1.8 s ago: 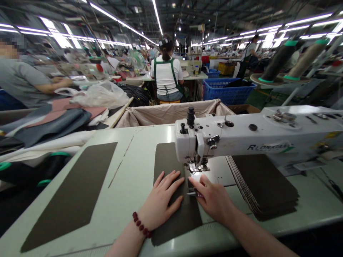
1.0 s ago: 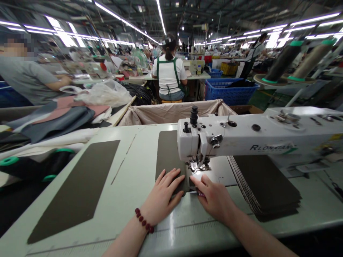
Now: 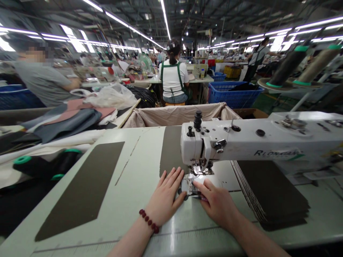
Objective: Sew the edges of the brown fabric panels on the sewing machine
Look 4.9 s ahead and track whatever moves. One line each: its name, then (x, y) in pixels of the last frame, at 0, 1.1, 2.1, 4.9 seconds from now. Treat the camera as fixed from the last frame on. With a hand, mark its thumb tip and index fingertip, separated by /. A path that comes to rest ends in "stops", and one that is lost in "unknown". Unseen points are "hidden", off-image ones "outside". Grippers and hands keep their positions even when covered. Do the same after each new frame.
brown fabric panel: hidden (172, 152) (152, 240) (78, 190)
small thread snips: (200, 196) (200, 197) (215, 190) (273, 240)
right hand: (204, 198)/(195, 184) (203, 198)/(195, 183) (211, 194)/(209, 190) (255, 248)/(250, 219)

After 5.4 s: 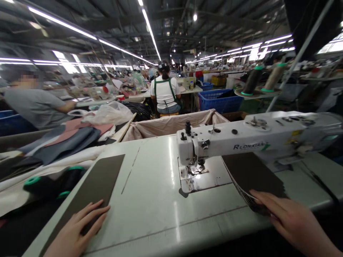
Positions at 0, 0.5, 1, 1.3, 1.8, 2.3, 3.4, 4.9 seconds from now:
brown fabric panel: (254, 176) (182, 217) (178, 216) (184, 209) (183, 206) (183, 207) (180, 201) (174, 169)
small thread snips: (264, 209) (226, 199) (198, 192) stops
left hand: (105, 219)/(110, 207) (195, 232)/(203, 209) (186, 213)/(188, 188) (192, 208)/(192, 183) (191, 208)/(192, 183) unknown

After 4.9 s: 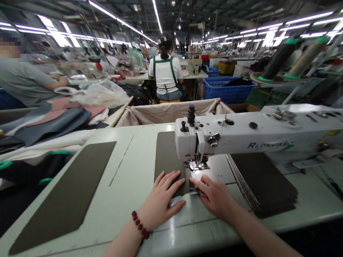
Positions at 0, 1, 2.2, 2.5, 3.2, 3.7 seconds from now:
brown fabric panel: (170, 164) (167, 150) (169, 149) (163, 166) (157, 246) (164, 252)
small thread snips: (198, 192) (199, 192) (198, 192) (199, 191) (239, 236) outside
left hand: (183, 201)/(186, 181) (184, 192)/(184, 170) (184, 192)/(181, 169) (172, 179)/(168, 165) (142, 238)/(151, 225) (148, 237)/(157, 217)
right hand: (201, 194)/(192, 180) (202, 194)/(192, 180) (202, 194)/(192, 181) (202, 194)/(193, 182) (238, 239)/(240, 247) outside

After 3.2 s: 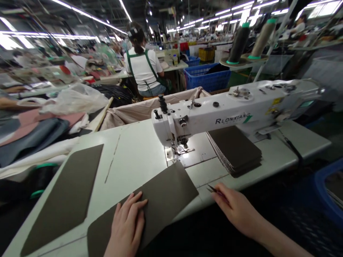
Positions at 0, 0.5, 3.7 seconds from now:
brown fabric panel: (147, 208) (152, 210) (61, 189)
brown fabric panel: (235, 146) (235, 146) (166, 196)
small thread snips: (215, 191) (214, 208) hidden
left hand: (141, 214)/(147, 203) (146, 211)/(151, 196) (168, 202)/(173, 190)
right hand: (214, 193)/(216, 199) (212, 211)/(218, 219) (163, 249)/(159, 241)

